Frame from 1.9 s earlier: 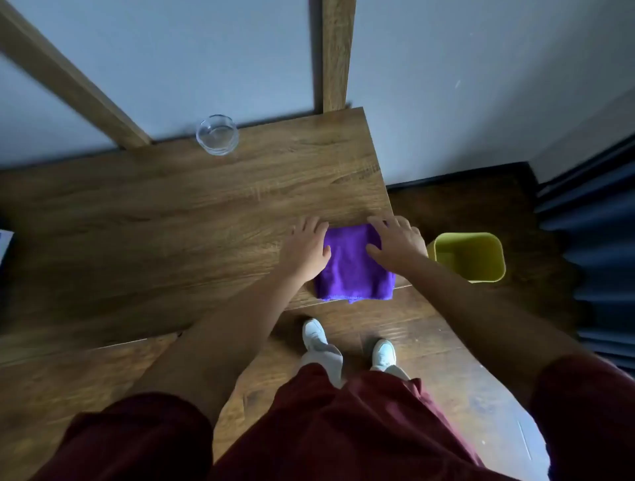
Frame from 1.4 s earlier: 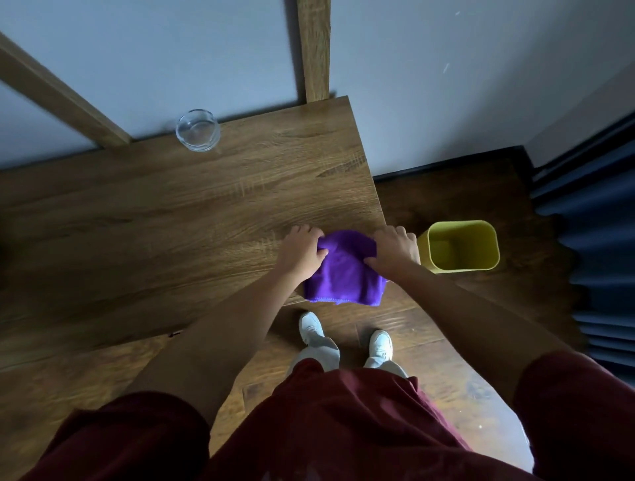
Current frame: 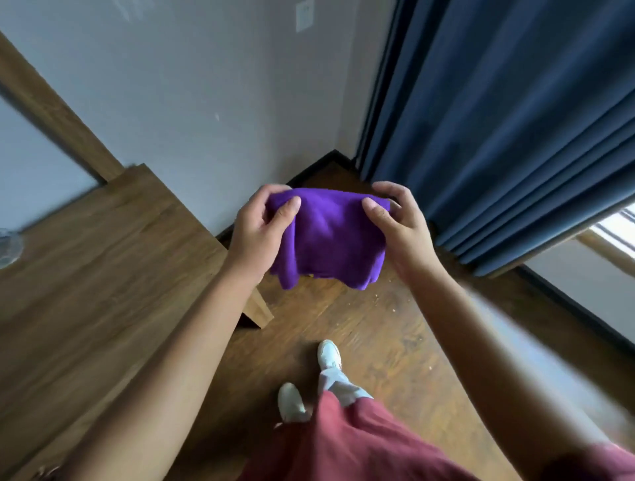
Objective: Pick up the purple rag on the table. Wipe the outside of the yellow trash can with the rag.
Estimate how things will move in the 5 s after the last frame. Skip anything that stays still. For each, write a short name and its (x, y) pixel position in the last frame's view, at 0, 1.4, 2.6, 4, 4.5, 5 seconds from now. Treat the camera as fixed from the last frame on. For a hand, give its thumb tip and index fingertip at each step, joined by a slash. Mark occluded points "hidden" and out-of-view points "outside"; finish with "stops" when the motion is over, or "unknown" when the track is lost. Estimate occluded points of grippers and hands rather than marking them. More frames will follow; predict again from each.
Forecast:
purple rag: (330, 236) (408, 236) (363, 253) (357, 245) (355, 246) (369, 263)
yellow trash can: (323, 237) (323, 237) (323, 237) (342, 268) stops
left hand: (297, 200)/(296, 198) (385, 224)/(383, 222) (350, 241)/(351, 240) (342, 250)/(343, 239) stops
right hand: (362, 207)/(370, 191) (421, 237)/(417, 224) (370, 249)/(367, 245) (356, 232)/(353, 229) (351, 244)/(354, 234) (369, 254)/(367, 258)

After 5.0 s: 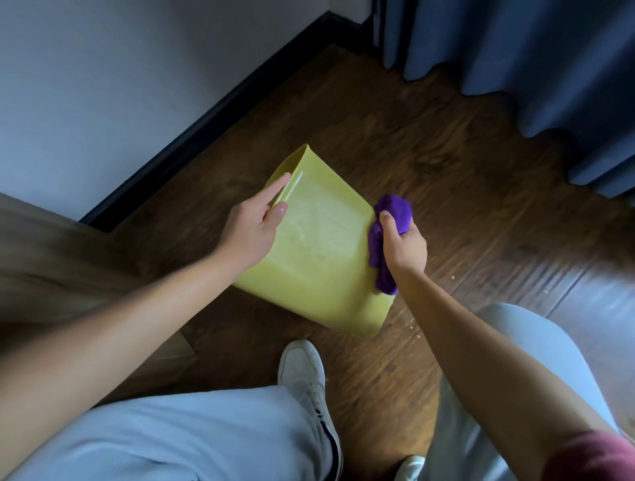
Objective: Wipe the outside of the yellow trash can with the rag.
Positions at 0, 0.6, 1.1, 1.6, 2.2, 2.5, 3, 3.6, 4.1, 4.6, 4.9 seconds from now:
purple rag: (387, 238) (362, 201) (353, 230) (406, 244) (342, 217) (330, 240) (414, 266) (410, 233) (412, 228) (420, 222) (426, 219)
yellow trash can: (316, 246) (317, 246) (326, 245) (321, 242) (334, 233) (336, 233) (334, 231) (326, 217) (324, 220) (329, 242) (336, 231)
left hand: (282, 206)/(286, 173) (287, 202)/(296, 174) (271, 201)/(275, 178) (271, 201)/(276, 177) (280, 191)/(285, 169) (272, 196)/(278, 173) (279, 197)/(276, 169) (299, 232)/(305, 171) (309, 274)/(332, 201) (307, 193)/(308, 157) (313, 231)/(328, 185)
right hand: (387, 213)/(385, 226) (366, 189)/(367, 164) (315, 245)/(329, 214) (395, 245)/(417, 234) (334, 225)/(350, 203) (301, 266)/(313, 238) (413, 260)/(429, 256) (415, 222)/(428, 208) (414, 208)/(422, 189) (423, 200)/(432, 183) (429, 194)/(437, 181)

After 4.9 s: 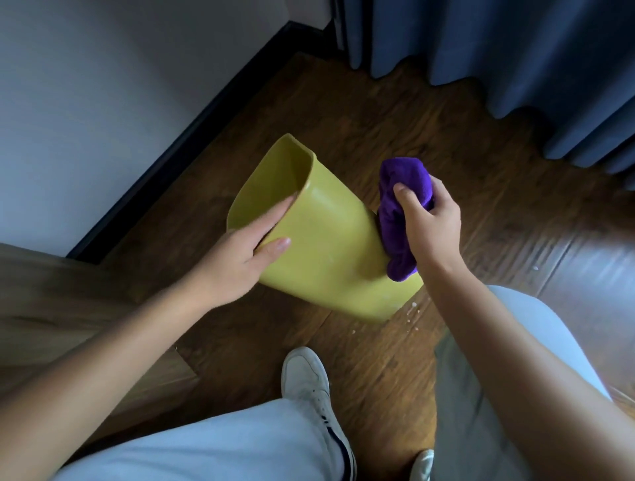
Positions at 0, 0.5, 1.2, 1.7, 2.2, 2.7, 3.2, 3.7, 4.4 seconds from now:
purple rag: (402, 211) (412, 208) (325, 203) (399, 238) (355, 186) (363, 211) (413, 245) (306, 188) (419, 242)
yellow trash can: (317, 234) (335, 249) (333, 243) (311, 243) (320, 245) (325, 239) (310, 232) (331, 232) (324, 226)
left hand: (289, 237)/(297, 190) (270, 214)/(269, 175) (262, 206)/(258, 174) (233, 207)/(234, 179) (253, 203)/(253, 173) (247, 203)/(243, 173) (230, 193)/(228, 172) (259, 190)/(259, 163) (269, 190)/(262, 168)
right hand: (400, 186)/(408, 172) (414, 173)/(410, 176) (291, 198)/(306, 178) (392, 206)/(399, 216) (351, 161)/(357, 165) (342, 196)/(352, 190) (422, 220)/(426, 223) (282, 205)/(297, 178) (422, 223)/(434, 219)

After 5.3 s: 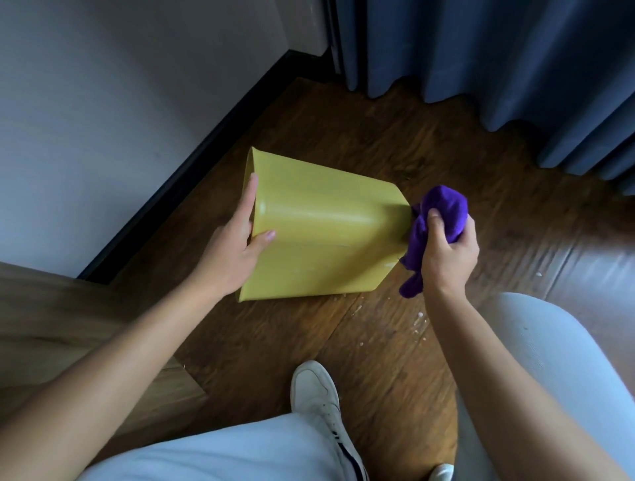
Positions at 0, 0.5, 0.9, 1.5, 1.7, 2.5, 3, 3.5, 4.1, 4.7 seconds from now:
purple rag: (433, 231) (424, 233) (396, 225) (353, 218) (373, 225) (324, 220) (381, 257) (392, 296) (402, 205) (407, 217)
yellow trash can: (319, 228) (308, 251) (308, 259) (311, 265) (308, 263) (312, 262) (311, 262) (306, 262) (327, 255) (332, 258)
left hand: (274, 230)/(251, 170) (273, 204)/(258, 165) (283, 218)/(263, 174) (267, 209)/(248, 179) (264, 206)/(245, 177) (276, 203)/(265, 172) (279, 208)/(261, 172) (264, 207)/(244, 174) (305, 230)/(296, 185) (336, 240)/(340, 201)
right hand: (437, 213)/(447, 206) (428, 214)/(430, 209) (395, 207)/(399, 196) (334, 218)/(348, 205) (365, 222)/(383, 212) (308, 238)/(320, 213) (363, 263)/(379, 246) (397, 279)/(411, 277) (396, 181)/(419, 137) (346, 168)/(357, 139)

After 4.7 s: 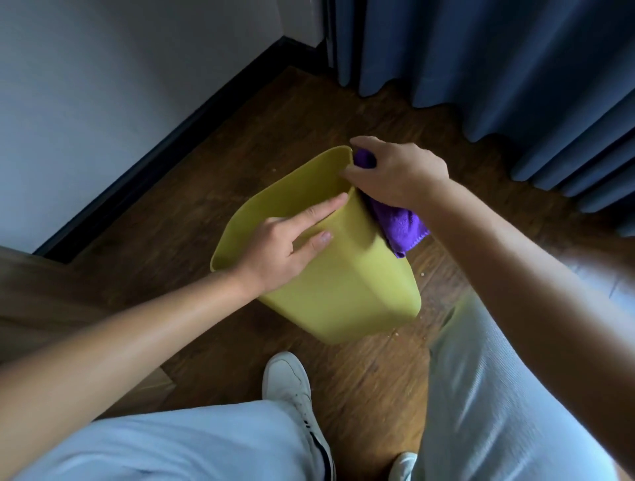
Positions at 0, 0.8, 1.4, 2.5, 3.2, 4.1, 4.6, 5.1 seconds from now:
purple rag: (394, 213) (388, 219) (406, 179) (427, 177) (400, 238) (306, 181) (370, 222) (404, 263)
yellow trash can: (319, 248) (320, 248) (311, 220) (291, 237) (311, 241) (309, 241) (314, 235) (321, 239)
left hand: (325, 230)/(333, 191) (229, 235)/(232, 212) (244, 240)/(223, 201) (303, 224)/(287, 229) (274, 215)/(292, 182) (273, 186)/(277, 153) (274, 182)/(277, 156) (286, 185)/(293, 157)
right hand: (340, 159)/(352, 132) (347, 158)/(356, 143) (371, 153)/(364, 131) (413, 150)/(418, 113) (396, 209)/(399, 185) (297, 150)/(297, 134) (361, 194)/(360, 197) (403, 235)/(405, 239)

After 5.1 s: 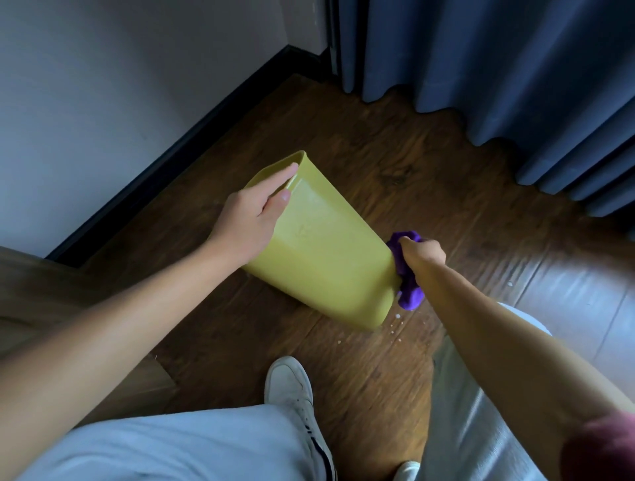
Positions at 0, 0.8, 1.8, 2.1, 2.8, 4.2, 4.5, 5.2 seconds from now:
purple rag: (406, 268) (333, 216) (341, 195) (365, 242) (362, 268) (355, 264) (336, 308) (334, 279)
yellow trash can: (319, 244) (305, 239) (310, 246) (294, 246) (279, 245) (285, 230) (288, 227) (287, 234)
left hand: (284, 191)/(292, 163) (248, 185)/(255, 161) (264, 200)/(267, 163) (237, 199)/(240, 168) (209, 194)/(213, 174) (223, 175)/(223, 159) (218, 171)/(215, 155) (214, 173)/(210, 165)
right hand: (404, 239)/(407, 244) (317, 222)/(329, 194) (341, 186)/(341, 165) (364, 235)/(357, 224) (351, 277)/(363, 256) (341, 283)/(352, 256) (330, 315)/(338, 291) (332, 273)/(349, 255)

